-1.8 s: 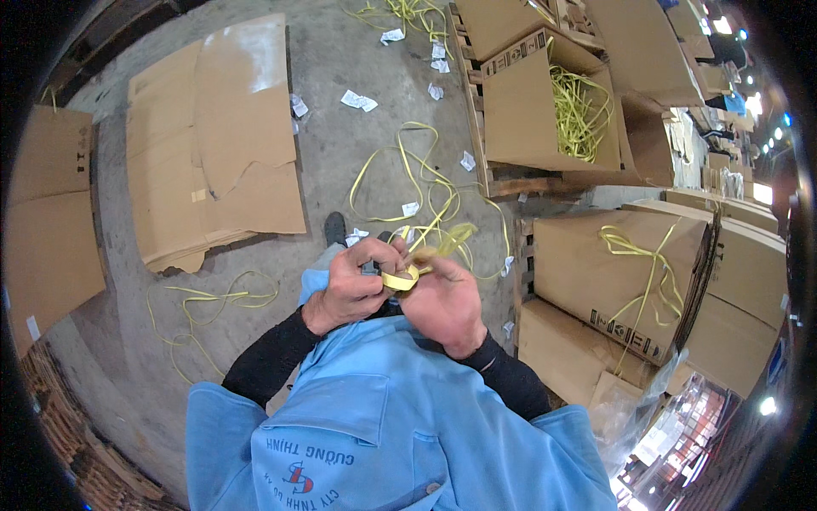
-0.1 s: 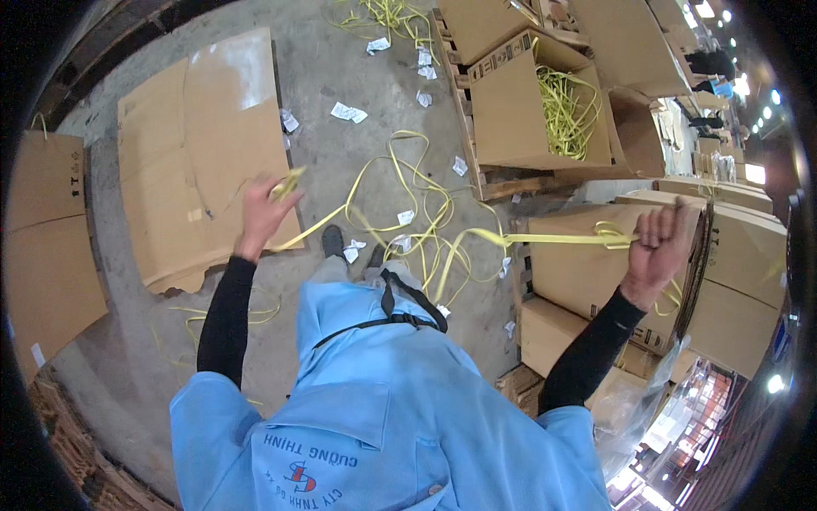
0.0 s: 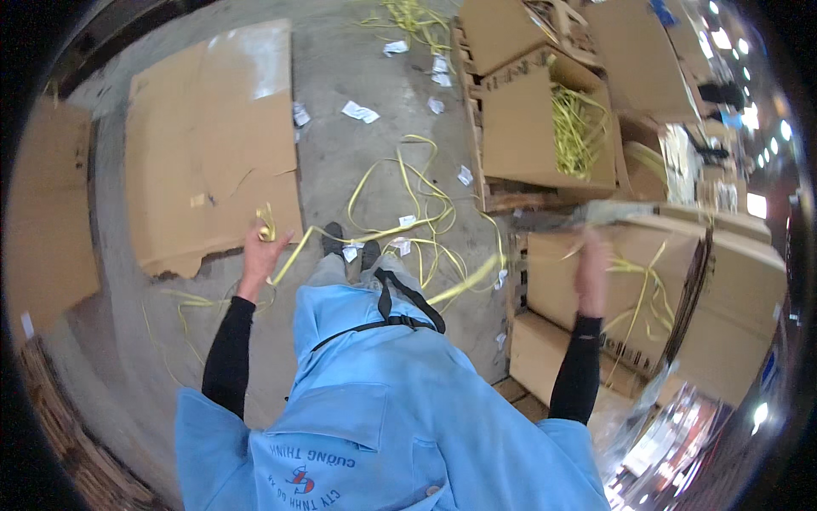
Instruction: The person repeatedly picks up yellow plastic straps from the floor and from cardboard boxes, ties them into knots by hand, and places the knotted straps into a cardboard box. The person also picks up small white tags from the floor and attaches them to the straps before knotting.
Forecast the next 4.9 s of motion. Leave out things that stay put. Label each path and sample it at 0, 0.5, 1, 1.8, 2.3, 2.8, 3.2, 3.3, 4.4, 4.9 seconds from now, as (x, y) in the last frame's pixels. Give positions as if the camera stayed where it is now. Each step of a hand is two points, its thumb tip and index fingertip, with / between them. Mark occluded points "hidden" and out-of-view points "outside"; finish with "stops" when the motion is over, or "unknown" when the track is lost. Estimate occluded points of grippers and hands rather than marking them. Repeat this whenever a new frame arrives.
long yellow plastic strap: (291, 253) (297, 365) (271, 411) (299, 397) (298, 368) (289, 409) (267, 449) (258, 432) (246, 368) (259, 366)
thin yellow plastic strap: hidden (225, 302) (225, 302) (225, 302) (232, 293) (232, 360) (252, 426) (257, 428) (253, 374) (253, 374)
short yellow strap piece: (562, 249) outside hidden hidden hidden hidden hidden hidden hidden hidden
left hand: (287, 228)/(275, 230) (236, 365)/(256, 365) (245, 418)/(259, 407) (287, 406)/(294, 403) (295, 375)/(300, 375) (277, 418)/(284, 415) (269, 488)/(272, 488) (274, 493)/(276, 492) (252, 422)/(256, 419) (267, 391)/(276, 386)
right hand: (587, 235)/(580, 226) (474, 9)/outside (292, 402)/(287, 398) (261, 336)/(259, 319) (259, 310)/(259, 306) (293, 407)/(295, 402) (260, 409)/(265, 409) (254, 410)/(257, 409) (226, 324)/(222, 308) (241, 294)/(242, 289)

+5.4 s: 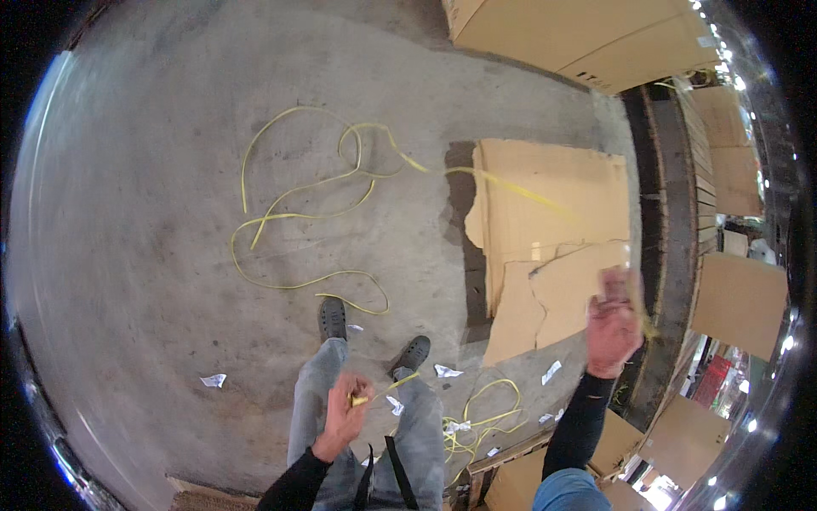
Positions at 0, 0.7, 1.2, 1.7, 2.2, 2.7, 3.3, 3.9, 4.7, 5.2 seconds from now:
long yellow plastic strap: (389, 387) hidden hidden hidden hidden hidden hidden hidden hidden outside
yellow plastic strap: (498, 181) (589, 484) outside outside outside outside outside outside outside outside

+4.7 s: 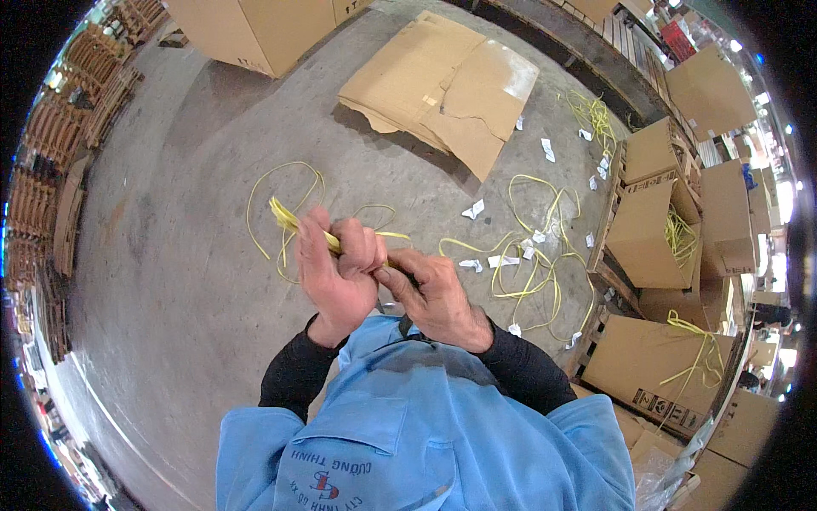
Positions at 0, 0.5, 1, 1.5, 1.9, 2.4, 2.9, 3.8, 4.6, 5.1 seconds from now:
long yellow plastic strap: (329, 240) (408, 278) (411, 214) (404, 228) (409, 238) (420, 255) (416, 251) (428, 273) (425, 277) (420, 299)
yellow plastic strap: (319, 235) (408, 278) (411, 214) (404, 228) (409, 238) (420, 255) (416, 251) (428, 273) (425, 277) (420, 299)
left hand: (293, 230)/(337, 237) (407, 328)/(390, 317) (415, 246)/(410, 240) (383, 229)/(409, 217) (376, 234)/(390, 232) (411, 271)/(404, 275) (413, 260)/(414, 253) (415, 283)/(413, 276) (425, 289)/(412, 280) (410, 310)/(397, 302)
right hand: (379, 278)/(381, 265) (425, 285)/(421, 289) (421, 241)/(416, 227) (400, 254)/(400, 239) (430, 234)/(408, 229) (432, 258)/(435, 276) (421, 266)/(425, 253) (426, 287)/(432, 266) (442, 288)/(428, 273) (438, 317)/(427, 298)

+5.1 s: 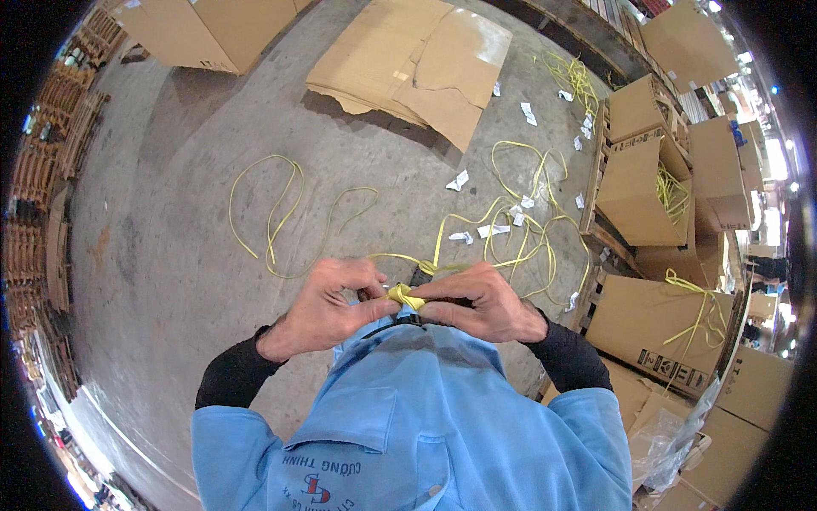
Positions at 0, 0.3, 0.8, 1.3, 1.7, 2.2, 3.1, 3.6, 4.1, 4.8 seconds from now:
long yellow plastic strap: (405, 296) (399, 281) (405, 306) (404, 336) (408, 346) (407, 312) (410, 319) (424, 304) (447, 340) (490, 202)
yellow plastic strap: (405, 296) (399, 281) (405, 306) (404, 336) (408, 346) (407, 312) (410, 319) (424, 304) (447, 340) (438, 179)
left hand: (396, 310)/(381, 303) (383, 292)/(369, 293) (390, 327)/(360, 332) (383, 362)/(373, 363) (392, 374)/(361, 374) (373, 339)/(371, 328) (399, 344)/(391, 330) (399, 327)/(383, 329) (405, 356)/(395, 361) (150, 112)/(158, 101)
right hand: (426, 314)/(412, 294) (428, 293)/(418, 278) (424, 317)/(417, 302) (429, 336)/(399, 311) (432, 343)/(404, 332) (424, 316)/(410, 308) (420, 328)/(425, 310) (429, 295)/(418, 293) (450, 355)/(435, 319) (578, 235)/(578, 227)

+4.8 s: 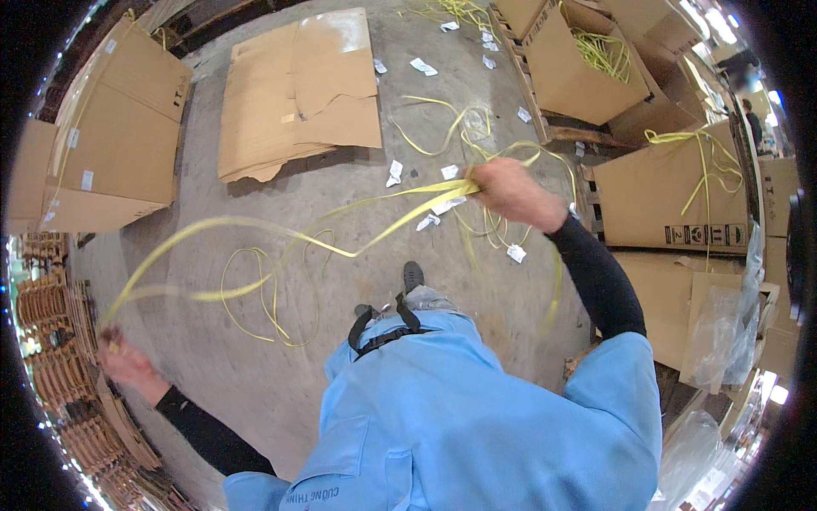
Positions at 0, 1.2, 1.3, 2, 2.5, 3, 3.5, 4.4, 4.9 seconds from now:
long yellow plastic strap: (338, 240) (294, 75) (329, 45) (275, 5) outside outside outside (596, 45) (575, 69)
yellow plastic strap: (274, 262) (270, 69) (329, 45) (189, 71) outside outside outside (596, 45) (575, 69)
left hand: (104, 334)/(103, 322) (234, 78)/(239, 65) (302, 55)/(310, 50) (160, 66)/(157, 67) outside outside outside (590, 20)/(589, 25) (553, 45)/(549, 44)
right hand: (472, 194)/(469, 185) (401, 77)/(395, 72) (353, 57)/(353, 52) (585, 55)/(593, 59) outside (619, 34)/(623, 36) (656, 36)/(659, 47) (618, 56)/(614, 58) (590, 95)/(592, 100)

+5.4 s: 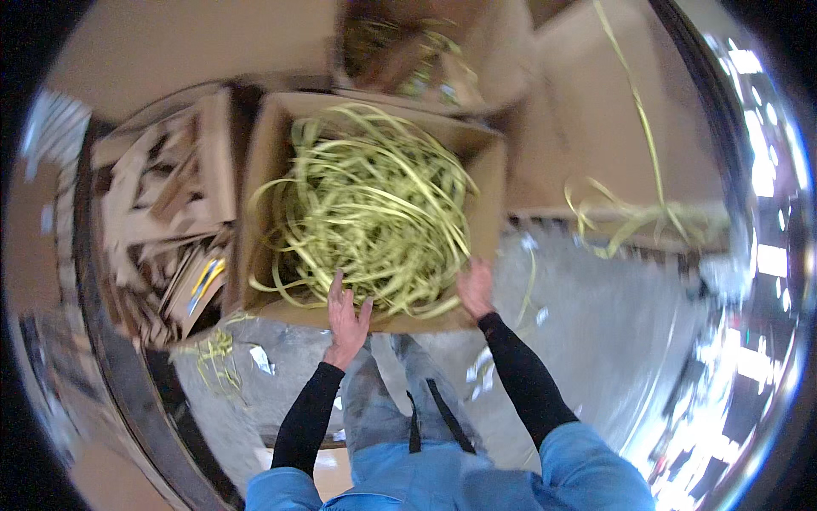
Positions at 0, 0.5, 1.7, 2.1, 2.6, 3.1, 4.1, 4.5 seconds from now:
knotted yellow plastic strap: (497, 321) (497, 321) (490, 351) (524, 377) (464, 433) (457, 456) (462, 464) (488, 446)
left hand: (369, 302)/(356, 291) (396, 393)/(392, 387) (472, 382)/(468, 377) (385, 376)/(382, 372) outside/(500, 506) outside outside outside
right hand: (459, 276)/(468, 263) (462, 382)/(471, 378) (550, 389)/(544, 394) (617, 397)/(615, 394) (499, 493)/(481, 497) (534, 473)/(522, 488) outside outside

